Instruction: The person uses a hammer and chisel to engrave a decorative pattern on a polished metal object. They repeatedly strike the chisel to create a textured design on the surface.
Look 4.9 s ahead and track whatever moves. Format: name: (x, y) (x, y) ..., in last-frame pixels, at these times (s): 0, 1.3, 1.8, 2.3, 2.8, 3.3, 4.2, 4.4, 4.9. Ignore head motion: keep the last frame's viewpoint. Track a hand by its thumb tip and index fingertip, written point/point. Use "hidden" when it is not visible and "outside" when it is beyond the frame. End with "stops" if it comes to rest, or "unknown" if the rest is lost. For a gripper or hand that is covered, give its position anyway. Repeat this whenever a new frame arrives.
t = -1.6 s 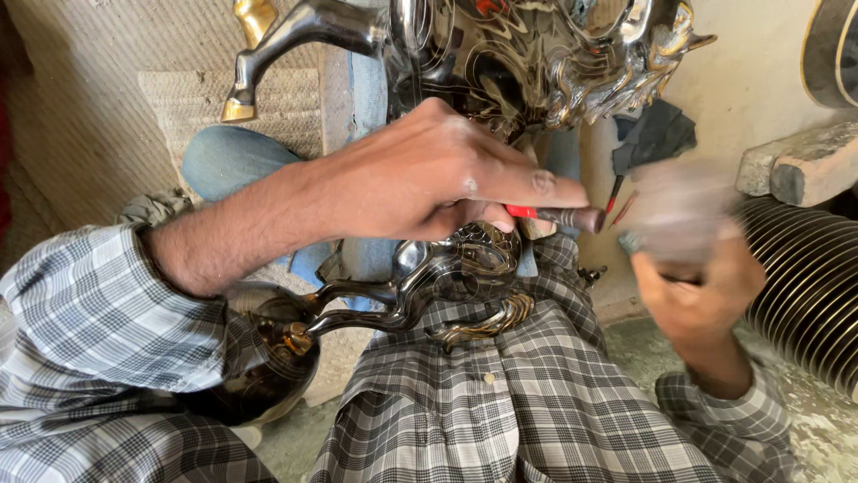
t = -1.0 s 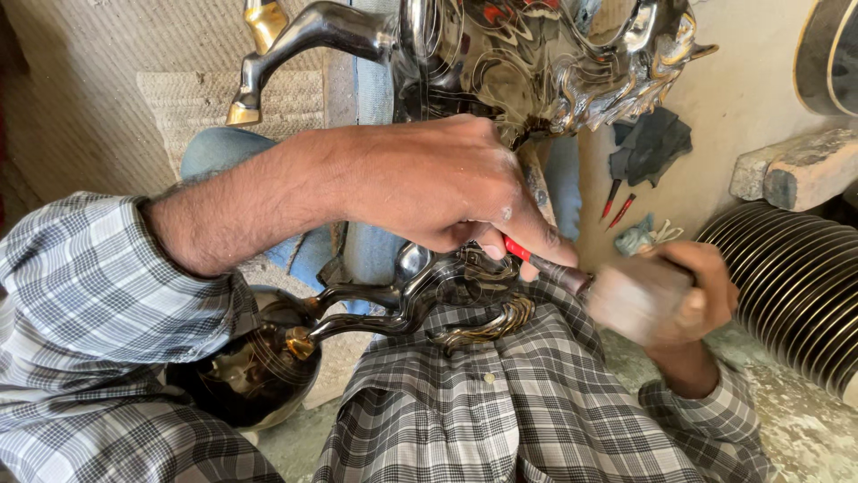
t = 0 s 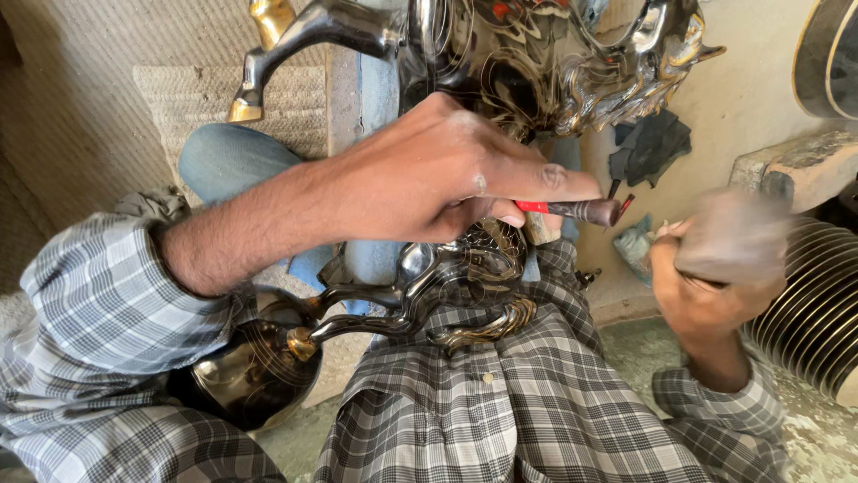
small chisel with red tape: (563, 209) (457, 157) (429, 154) (458, 147) (476, 163) (516, 189) (530, 263) (555, 178) (543, 199)
dark wooden mallet bar: (729, 241) (815, 72) (592, 62) (686, 86) (711, 98) (679, 172) (725, 331) (759, 285) (836, 271)
left hand: (480, 201)/(603, 189) (454, 178)/(456, 128) (460, 181)/(421, 148) (478, 189)/(456, 137) (483, 192)/(479, 150) (472, 179)/(535, 162) (472, 232)/(554, 250) (500, 189)/(568, 168) (467, 188)/(569, 173)
right hand: (675, 237)/(757, 226) (729, 148)/(732, 121) (741, 109)/(662, 61) (787, 157)/(794, 75) (770, 196)/(773, 107) (723, 217)/(790, 132) (666, 255)/(691, 253) (672, 247)/(721, 229) (718, 242)/(800, 220)

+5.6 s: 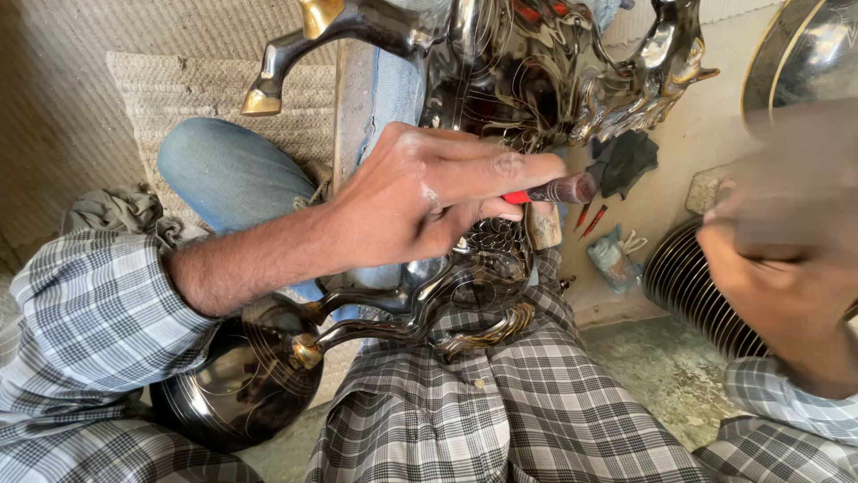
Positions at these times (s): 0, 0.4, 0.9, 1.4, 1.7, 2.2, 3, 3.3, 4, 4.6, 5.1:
small chisel with red tape: (547, 192) (525, 176) (489, 188) (478, 149) (561, 180) (561, 218) (588, 209) (569, 237) (557, 167) (266, 208) (357, 294)
dark wooden mallet bar: (798, 188) (821, 119) (664, 151) (674, 136) (745, 178) (686, 243) (719, 289) (796, 337) (716, 214) (614, 173) (573, 208)
left hand: (465, 193)/(546, 165) (494, 189)/(530, 153) (504, 211)/(489, 185) (504, 187)/(488, 145) (536, 206)/(586, 155) (521, 215)/(605, 199) (530, 211)/(639, 192) (499, 211)/(611, 223) (533, 204)/(577, 148) (249, 216)/(261, 181) (362, 296)/(370, 317)
right hand: (715, 216)/(736, 201) (734, 211)/(783, 160) (752, 205)/(745, 115) (754, 200)/(747, 113) (718, 225)/(809, 177) (724, 253)/(764, 252) (688, 238)/(721, 238) (699, 247)/(737, 244) (693, 223)/(791, 214) (575, 200)/(613, 172) (552, 209)/(563, 191)

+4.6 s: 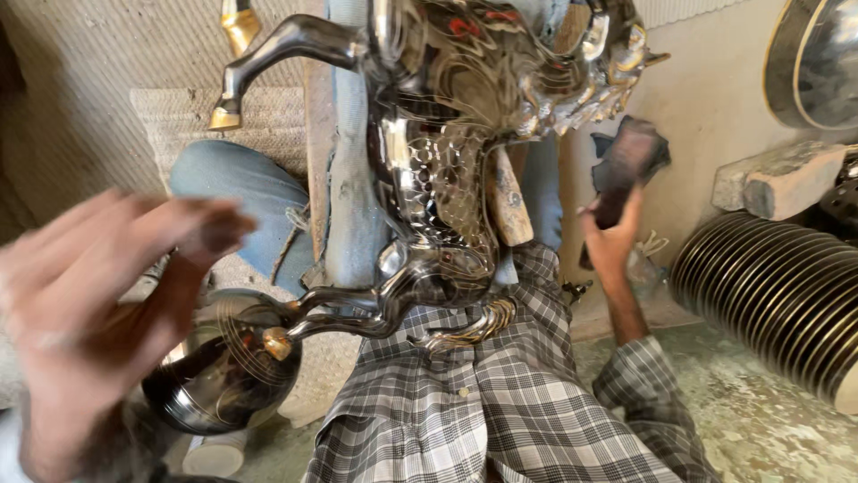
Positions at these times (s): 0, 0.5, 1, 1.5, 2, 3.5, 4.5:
small chisel with red tape: (214, 235) (317, 312) (345, 295) (356, 253) (294, 230) (577, 262) (495, 261)
dark wooden mallet bar: (619, 181) (570, 220) (570, 220) (570, 220) (570, 220) (703, 299) (673, 244)
polished metal horse statue: (432, 168) (432, 168) (450, 165) (456, 165) (427, 143) (515, 184) (515, 184)
light wooden wedge: (507, 196) (507, 196) (507, 196) (551, 228) (556, 228) (568, 211) (568, 211)
left hand: (200, 242)/(207, 211) (327, 313)/(322, 335) (339, 270)/(342, 290) (352, 239)/(359, 230) (313, 214)/(305, 202) (525, 271)/(611, 245) (502, 258)/(494, 246)
right hand: (584, 209)/(624, 179) (554, 220)/(564, 202) (477, 297)/(468, 269) (510, 258)/(530, 230) (502, 254)/(527, 225) (614, 273)/(690, 266) (702, 249)/(709, 226)

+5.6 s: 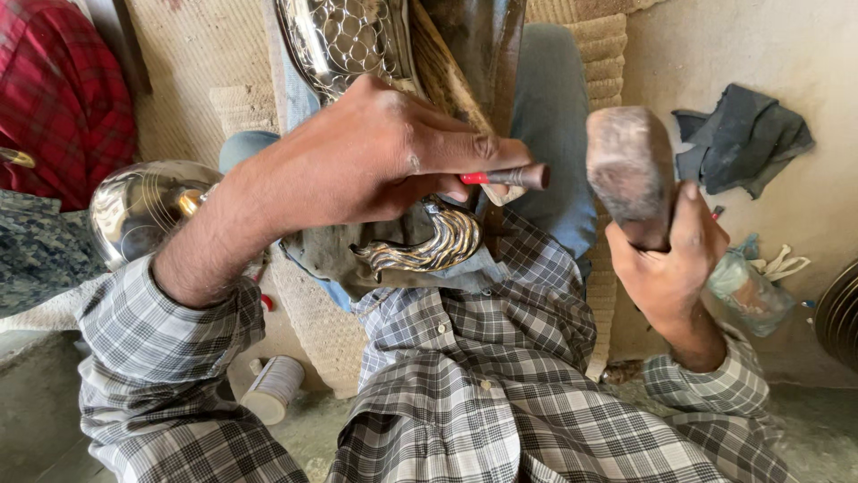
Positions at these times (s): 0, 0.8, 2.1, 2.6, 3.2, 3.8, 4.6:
small chisel with red tape: (499, 177) (487, 164) (382, 160) (367, 139) (400, 145) (435, 152) (514, 179)
dark wooden mallet bar: (633, 174) (636, 161) (491, 114) (482, 70) (530, 110) (567, 118) (596, 176)
left hand: (449, 191)/(527, 154) (448, 184)/(501, 139) (390, 159)/(347, 139) (400, 156)/(346, 132) (422, 152)/(398, 145) (451, 153)/(455, 120) (465, 186)/(533, 167)
right hand: (622, 210)/(681, 184) (624, 207)/(696, 172) (649, 125)/(513, 75) (692, 125)/(607, 67) (695, 147)/(613, 71) (681, 165)/(665, 82) (598, 214)/(654, 175)

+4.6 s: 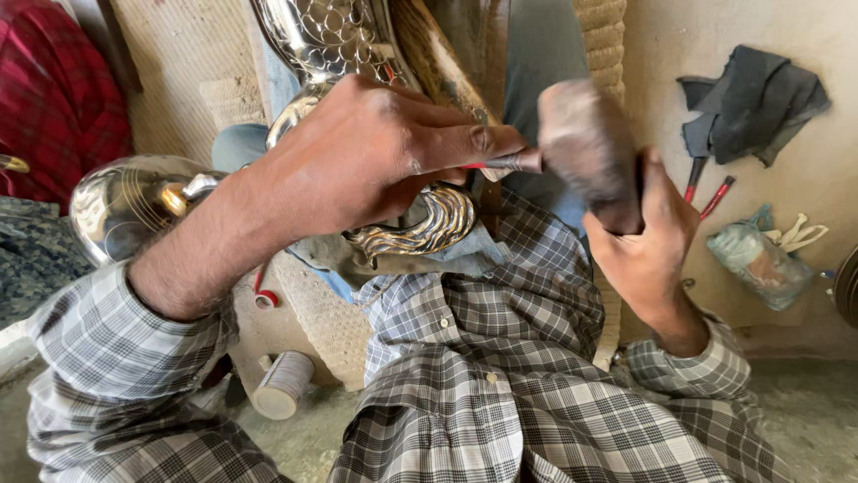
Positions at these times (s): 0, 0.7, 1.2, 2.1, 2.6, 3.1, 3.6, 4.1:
small chisel with red tape: (503, 162) (496, 200) (498, 208) (515, 191) (490, 159) (493, 207) (489, 180) (504, 175)
dark wooden mallet bar: (594, 154) (683, 221) (593, 248) (608, 223) (675, 181) (724, 268) (744, 217) (616, 160)
left hand: (452, 173)/(521, 147) (441, 194)/(513, 182) (450, 181)/(485, 182) (460, 163)/(507, 178) (461, 165)/(521, 134) (464, 216)/(528, 195) (444, 191)/(521, 164) (426, 184)/(519, 143)
right hand: (598, 195)/(655, 149) (574, 214)/(601, 203) (568, 197)/(601, 197) (557, 199)/(593, 202) (570, 208)/(602, 196) (597, 235)/(690, 244) (615, 213)/(740, 193) (614, 192)/(681, 159)

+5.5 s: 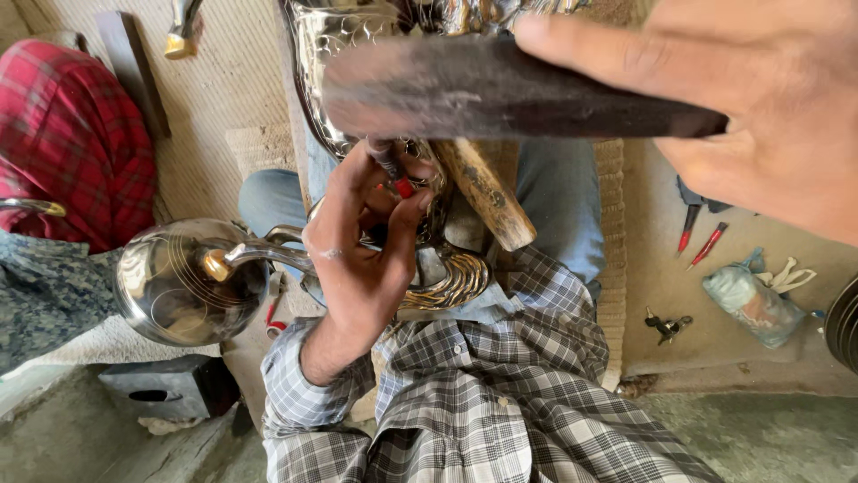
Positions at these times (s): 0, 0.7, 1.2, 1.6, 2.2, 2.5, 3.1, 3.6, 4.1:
small chisel with red tape: (391, 168) (396, 215) (375, 207) (359, 202) (398, 190) (418, 184) (458, 177) (477, 172) (494, 186)
dark wooden mallet bar: (516, 90) (495, 146) (489, 178) (530, 143) (519, 166) (525, 112) (582, 125) (639, 134) (564, 184)
left hand: (416, 194)/(381, 140) (414, 213)/(369, 190) (411, 225)/(355, 208) (398, 206)/(335, 190) (398, 215)/(353, 196) (421, 193)/(415, 175) (445, 193)/(453, 153) (462, 188)/(483, 147) (453, 193)/(506, 159)
right hand: (643, 114)/(546, 46) (688, 158)/(675, 48) (694, 187)/(542, 159) (677, 165)/(579, 117) (668, 157)/(562, 139) (679, 182)/(642, 126) (637, 173)/(645, 104) (615, 203)/(643, 135) (581, 235)/(609, 174)

